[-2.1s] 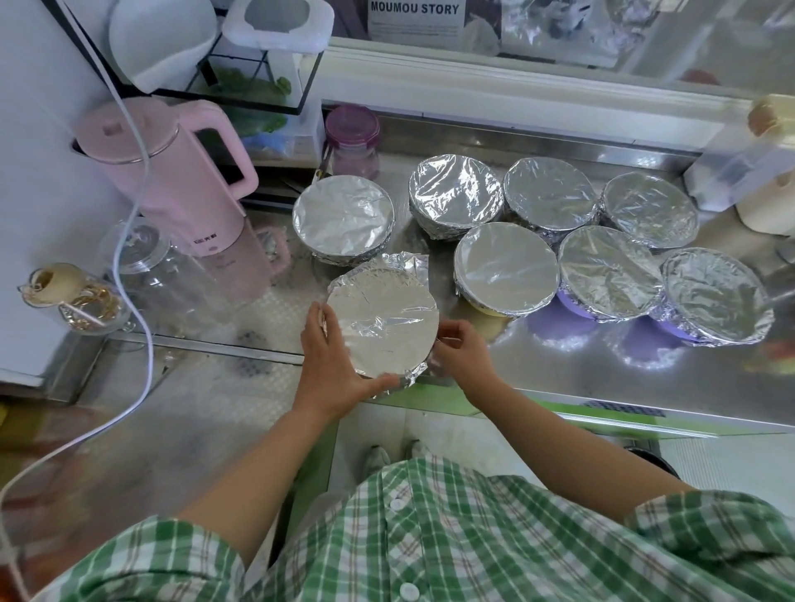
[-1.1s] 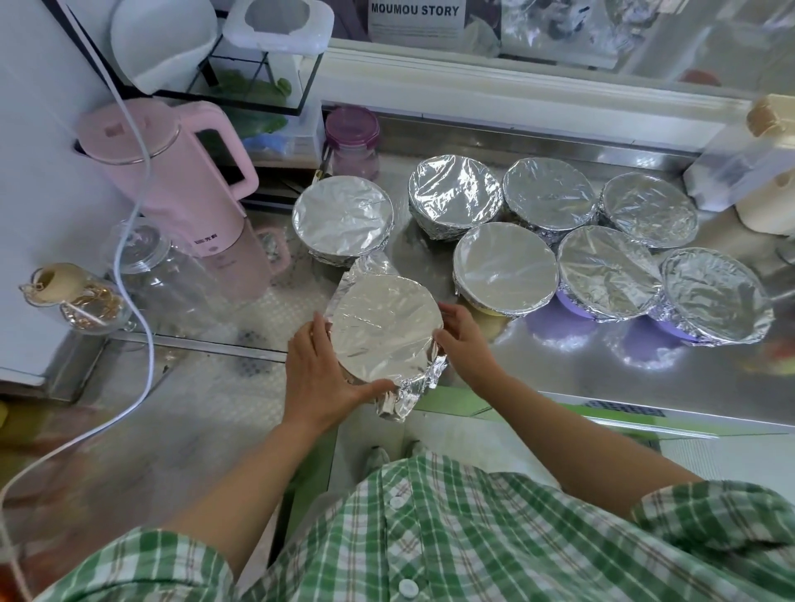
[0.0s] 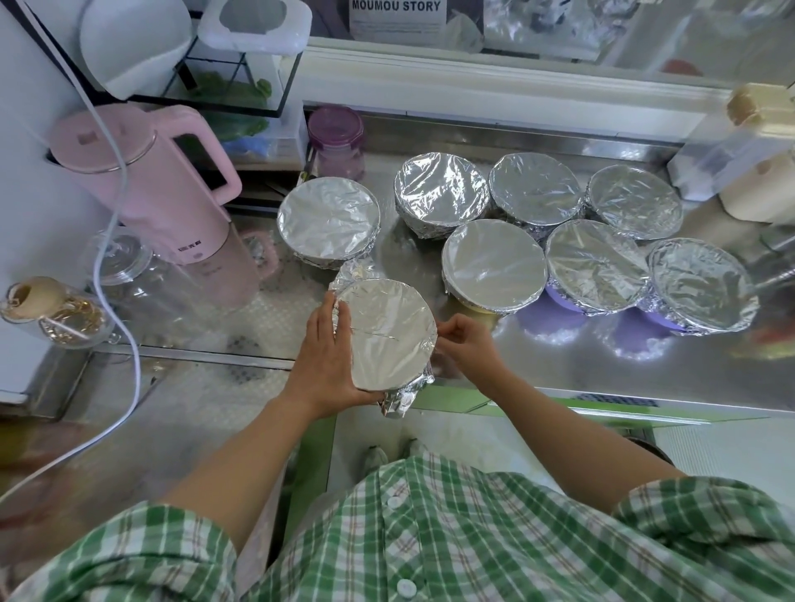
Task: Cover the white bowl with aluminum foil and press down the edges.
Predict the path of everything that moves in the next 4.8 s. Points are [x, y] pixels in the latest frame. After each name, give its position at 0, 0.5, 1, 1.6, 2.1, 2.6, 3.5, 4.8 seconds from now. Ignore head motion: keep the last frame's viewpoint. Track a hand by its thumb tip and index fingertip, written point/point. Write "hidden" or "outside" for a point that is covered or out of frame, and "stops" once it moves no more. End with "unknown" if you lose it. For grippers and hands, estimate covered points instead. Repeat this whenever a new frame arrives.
left hand: [392, 397]/[343, 301] [397, 395]/[341, 306] [393, 382]/[324, 317] [391, 402]/[350, 300] [393, 396]/[348, 306] [393, 396]/[349, 306] [404, 385]/[340, 302] [408, 381]/[318, 307]
right hand: [432, 344]/[443, 340] [431, 348]/[430, 338] [439, 333]/[423, 314] [436, 324]/[424, 307] [426, 353]/[425, 329] [431, 345]/[432, 340] [429, 360]/[426, 349] [431, 339]/[429, 330]

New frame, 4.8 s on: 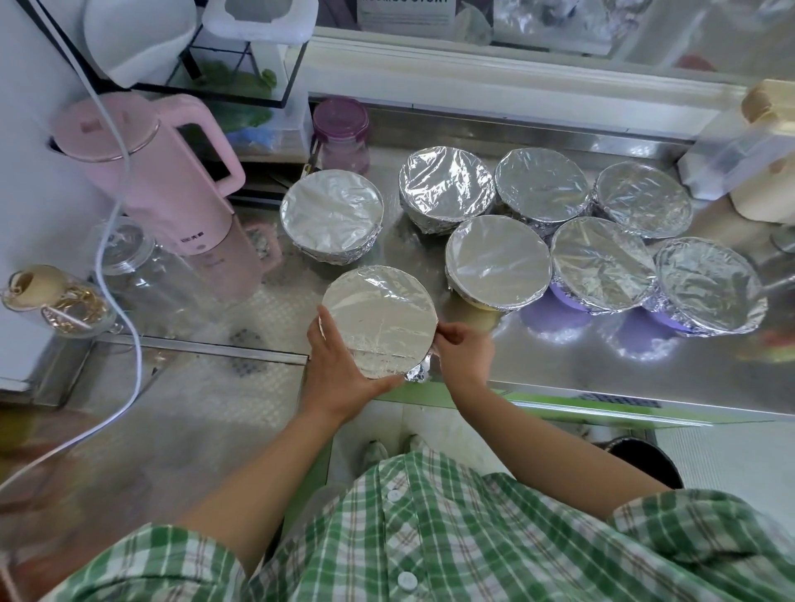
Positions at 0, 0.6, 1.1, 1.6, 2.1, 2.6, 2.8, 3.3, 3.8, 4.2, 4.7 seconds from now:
foil-covered white bowl: [379, 321] [377, 317] [375, 313] [375, 311] [372, 308] [374, 307] [367, 309] [365, 314] stops
left hand: [409, 376]/[320, 301] [409, 369]/[314, 302] [401, 359]/[312, 302] [392, 361]/[326, 302] [348, 307]/[328, 318] [325, 308]/[322, 306] [318, 314]/[323, 314] [311, 312]/[326, 316] [311, 310]/[324, 322] [313, 316]/[326, 323] [315, 324]/[327, 327]
right hand: [433, 335]/[431, 326] [420, 365]/[421, 317] [414, 348]/[420, 328] [415, 344]/[418, 341] [426, 341]/[410, 336] [429, 316]/[426, 324] [420, 324]/[411, 333] [417, 294]/[406, 298] [417, 296]/[404, 312] [420, 318]/[405, 330] [442, 326]/[426, 330]

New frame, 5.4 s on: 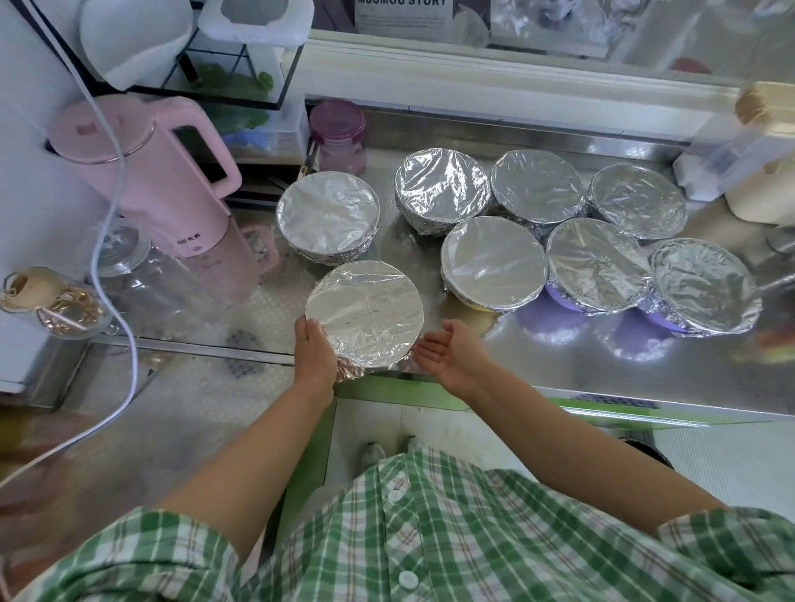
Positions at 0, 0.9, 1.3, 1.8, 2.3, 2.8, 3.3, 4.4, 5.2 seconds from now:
left hand: [310, 328]/[321, 328] [295, 312]/[313, 325] [319, 310]/[325, 316] [313, 309]/[317, 306] [316, 303]/[323, 293] [314, 308]/[317, 302] [313, 315]/[315, 307] [317, 317]/[318, 308] [309, 315]/[319, 319]
right hand: [434, 324]/[410, 338] [438, 326]/[427, 316] [425, 327]/[403, 304] [431, 318]/[416, 305] [438, 319]/[431, 305] [425, 303]/[419, 287] [423, 304]/[403, 296] [415, 317]/[427, 317] [410, 303]/[413, 304]

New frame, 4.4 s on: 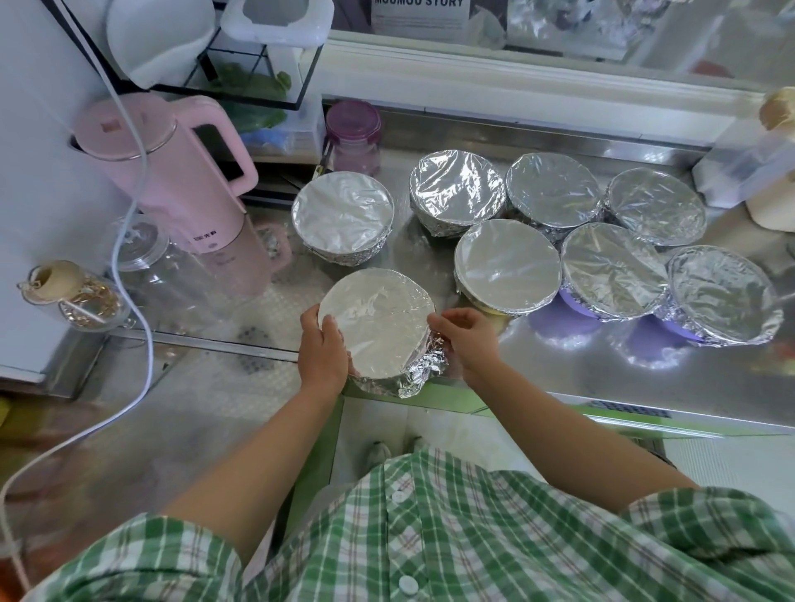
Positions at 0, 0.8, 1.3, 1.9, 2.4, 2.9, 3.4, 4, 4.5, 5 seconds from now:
left hand: [331, 316]/[331, 307] [323, 314]/[331, 318] [323, 311]/[335, 315] [325, 312]/[335, 314] [321, 316]/[331, 314] [325, 317]/[331, 315] [327, 319]/[327, 316] [330, 318]/[331, 326] [373, 317]/[320, 302] [414, 374]/[347, 298]
right hand: [427, 318]/[439, 319] [423, 305]/[426, 306] [425, 303]/[427, 305] [428, 308]/[430, 307] [429, 320]/[429, 321] [424, 330]/[433, 343] [425, 339]/[429, 339] [428, 330]/[434, 334] [448, 337]/[441, 325] [427, 361]/[431, 337]

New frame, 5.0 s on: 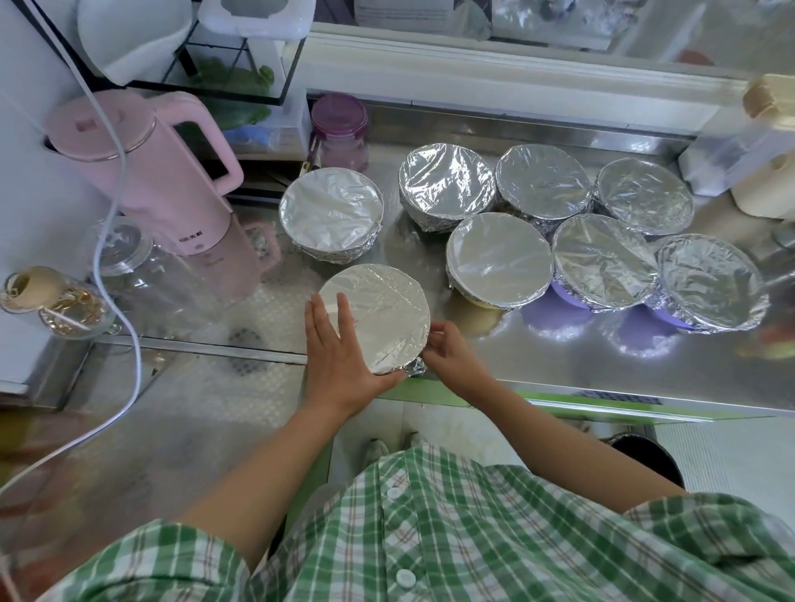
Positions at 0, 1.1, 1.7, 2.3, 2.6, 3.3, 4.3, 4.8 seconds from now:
left hand: [409, 371]/[338, 296] [371, 319]/[320, 302] [327, 312]/[321, 308] [325, 309]/[322, 312] [324, 311]/[324, 312] [351, 316]/[306, 305] [320, 304]/[329, 300] [325, 321]/[330, 330]
right hand: [422, 357]/[425, 333] [436, 342]/[420, 329] [431, 327]/[415, 319] [432, 308]/[418, 314] [426, 311]/[415, 316] [423, 360]/[416, 341] [429, 300]/[417, 309] [425, 321]/[425, 321]

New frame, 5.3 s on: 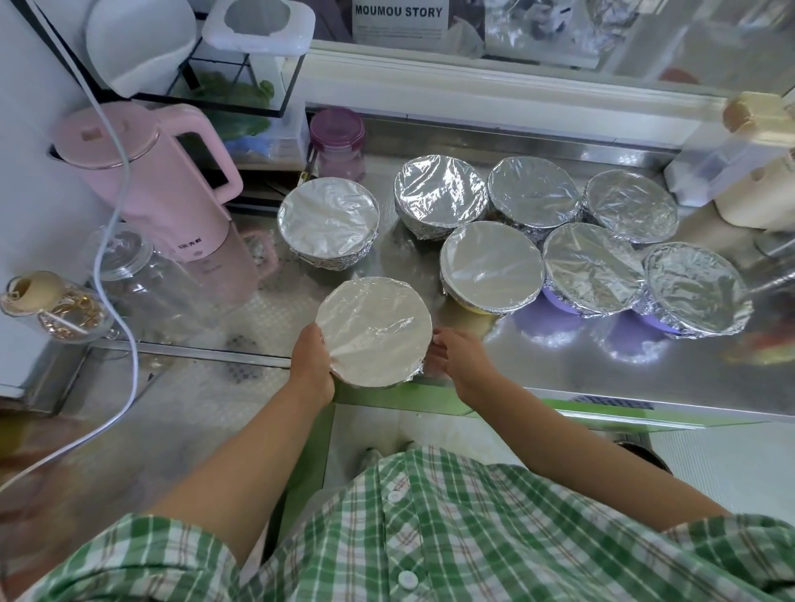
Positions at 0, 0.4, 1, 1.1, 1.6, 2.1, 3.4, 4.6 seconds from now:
foil-covered white bowl: [374, 331] [380, 325] [381, 324] [382, 324] [381, 325] [381, 324] [381, 323] [389, 302]
left hand: [327, 335]/[328, 337] [321, 331]/[341, 329] [321, 326]/[332, 330] [319, 318]/[323, 319] [333, 307]/[326, 310] [324, 311]/[319, 311] [329, 302]/[329, 302] [352, 330]/[354, 331]
right hand: [437, 345]/[425, 337] [442, 328]/[441, 328] [433, 330]/[438, 329] [433, 331]/[438, 331] [434, 332]/[435, 328] [433, 333]/[437, 328] [433, 329]/[437, 325] [436, 322]/[439, 318]

